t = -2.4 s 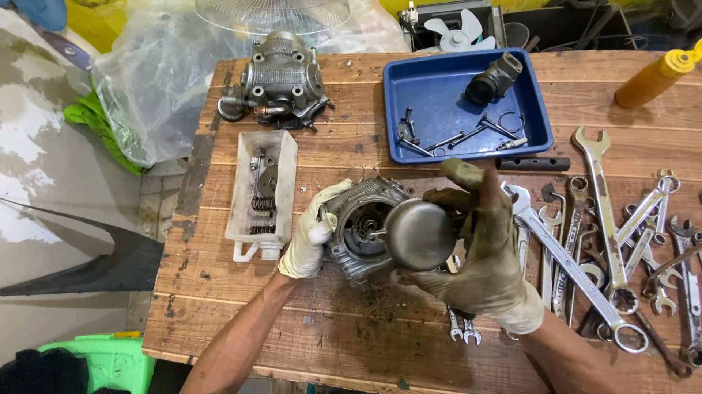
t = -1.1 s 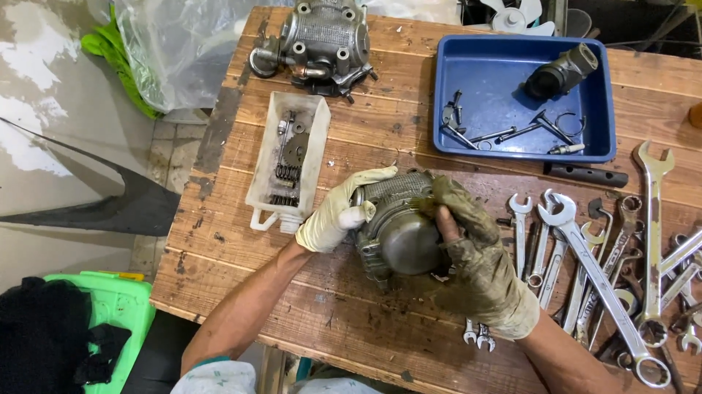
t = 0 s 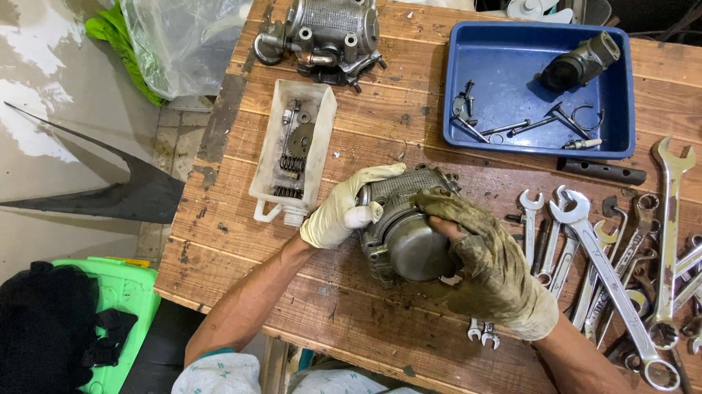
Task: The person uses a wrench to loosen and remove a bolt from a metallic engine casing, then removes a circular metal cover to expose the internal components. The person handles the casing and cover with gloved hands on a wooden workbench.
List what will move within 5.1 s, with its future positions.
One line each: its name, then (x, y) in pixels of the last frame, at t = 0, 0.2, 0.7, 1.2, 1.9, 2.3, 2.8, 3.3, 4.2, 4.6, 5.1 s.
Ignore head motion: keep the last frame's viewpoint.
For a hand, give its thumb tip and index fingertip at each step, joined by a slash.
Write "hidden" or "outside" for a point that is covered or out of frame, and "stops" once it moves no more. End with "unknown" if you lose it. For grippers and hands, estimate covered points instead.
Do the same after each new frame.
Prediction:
round domed metal cover: (419, 247) (419, 246) (418, 247) (416, 243) (418, 242) (420, 245) (420, 245) (419, 242) (420, 241) (421, 226) (422, 208)
left hand: (385, 212)/(394, 169) (388, 211)/(395, 168) (389, 211)/(396, 170) (388, 209)/(396, 169) (389, 209)/(395, 169) (387, 213)/(396, 170) (386, 212)/(394, 170) (389, 210)/(394, 168) (355, 235)/(394, 163) (398, 251)/(398, 167) (397, 212)/(397, 157)
right hand: (417, 264)/(482, 205) (420, 266)/(483, 204) (417, 275)/(466, 211) (413, 271)/(454, 203) (407, 270)/(439, 201) (409, 264)/(444, 196) (410, 262)/(442, 192) (414, 271)/(435, 201) (410, 276)/(430, 203) (407, 257)/(435, 187) (430, 232)/(443, 148)

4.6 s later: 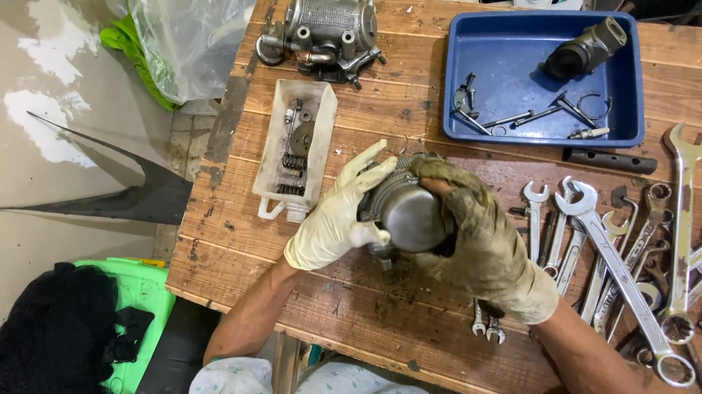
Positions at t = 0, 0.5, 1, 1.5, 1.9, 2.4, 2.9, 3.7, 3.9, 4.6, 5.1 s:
round domed metal cover: (415, 217) (416, 199) (414, 193) (414, 183) (424, 181) (418, 180) (409, 165) (424, 143) (456, 127) (502, 141) (525, 169)
finned metal engine casing with round opening: (393, 208) (408, 213) (405, 208) (405, 204) (416, 209) (415, 208) (409, 203) (409, 199) (410, 191) stops
left hand: (391, 242)/(392, 160) (390, 204)/(391, 150) (387, 191)/(389, 143) (377, 182)/(387, 140) (383, 173)/(402, 144) (378, 166)/(398, 142) (376, 153)/(397, 139) (364, 154)/(388, 137) (367, 153)/(388, 130) (395, 147)/(386, 123) (429, 151)/(430, 149)
right hand: (402, 248)/(426, 178) (423, 223)/(436, 139) (411, 227)/(420, 147) (419, 234)/(426, 136) (410, 209)/(418, 165) (429, 221)/(442, 128) (410, 204)/(403, 120) (433, 161)/(425, 113) (490, 128)/(459, 108) (538, 144)/(553, 140) (568, 170)/(562, 163)

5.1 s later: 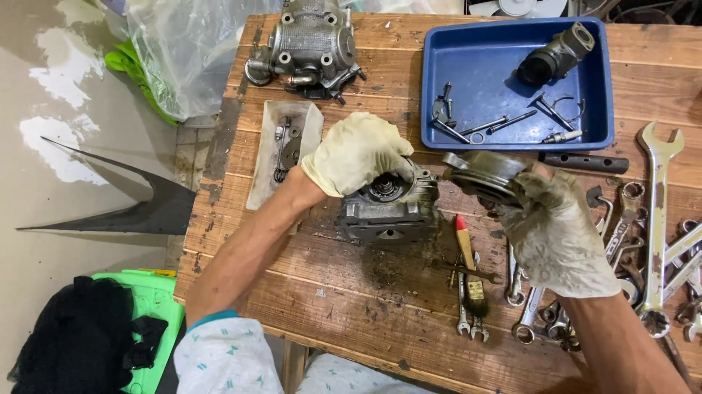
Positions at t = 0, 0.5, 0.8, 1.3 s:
round domed metal cover: (487, 178) (488, 197) (490, 192) (486, 187)
left hand: (401, 164)/(404, 162) (379, 154)/(392, 141) (381, 165)/(391, 144) (416, 212)/(413, 199)
right hand: (524, 179)/(520, 172) (538, 201)/(536, 210) (537, 191)/(541, 201) (531, 183)/(532, 192)

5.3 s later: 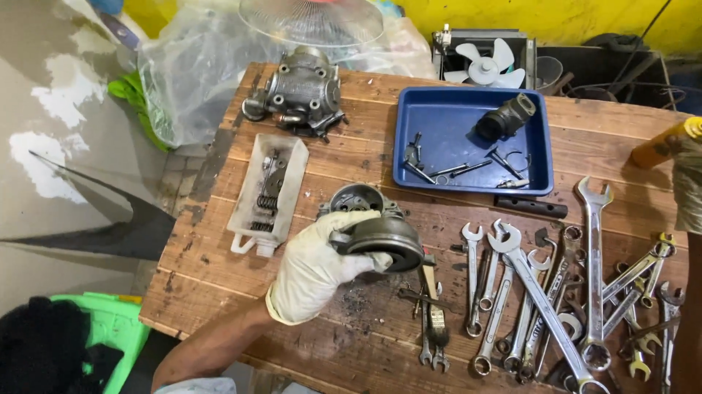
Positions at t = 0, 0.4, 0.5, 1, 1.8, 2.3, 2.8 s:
round domed metal cover: (383, 243) (317, 201) (307, 193) (309, 208) (292, 209) stops
left hand: (387, 263)/(377, 215) (313, 204)/(309, 181) (300, 196)/(290, 175) (302, 208)/(299, 190) (285, 210)/(280, 193) stops

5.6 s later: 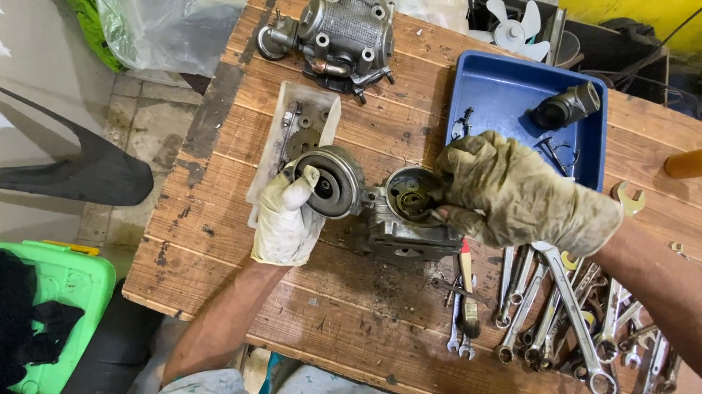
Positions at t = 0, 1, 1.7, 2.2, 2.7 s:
round domed metal cover: (327, 183) (360, 231) (359, 289) outside (335, 360)
left hand: (316, 179)/(325, 167) (338, 215)/(376, 210) (346, 276)/(362, 248) (362, 389)/(387, 350) (343, 357)/(348, 327)
right hand: (442, 206)/(465, 203) (410, 263)/(393, 230) (419, 287)/(398, 268) (438, 296)/(430, 305) (468, 308)/(459, 311)

